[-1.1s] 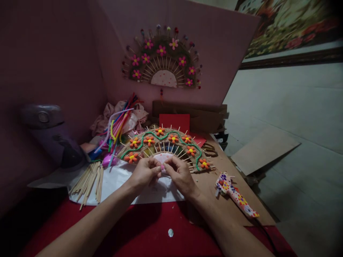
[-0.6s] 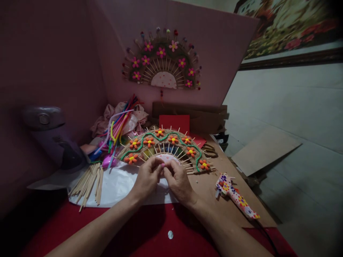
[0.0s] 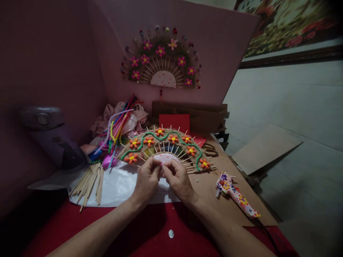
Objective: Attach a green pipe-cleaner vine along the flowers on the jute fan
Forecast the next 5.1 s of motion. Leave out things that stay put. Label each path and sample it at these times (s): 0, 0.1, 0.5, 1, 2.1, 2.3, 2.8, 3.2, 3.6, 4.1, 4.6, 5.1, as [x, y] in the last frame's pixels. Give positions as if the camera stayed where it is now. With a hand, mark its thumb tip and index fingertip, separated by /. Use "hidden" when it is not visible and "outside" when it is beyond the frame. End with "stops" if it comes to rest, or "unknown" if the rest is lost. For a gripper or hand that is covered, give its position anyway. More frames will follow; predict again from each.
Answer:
left hand: [161, 166]/[161, 168] [162, 167]/[161, 169] [162, 164]/[163, 168] [165, 164]/[164, 167] [166, 161]/[164, 165] [166, 161]/[165, 166] [165, 163]/[164, 167] [166, 164]/[163, 168] stops
right hand: [163, 167]/[162, 170] [163, 167]/[163, 171] [166, 166]/[163, 169] [166, 165]/[165, 172] [166, 160]/[169, 168] [167, 160]/[169, 168] [166, 161]/[169, 169] [166, 163]/[169, 171] [164, 162]/[166, 170] [163, 164]/[165, 170] [164, 164]/[167, 170] [165, 165]/[166, 173]

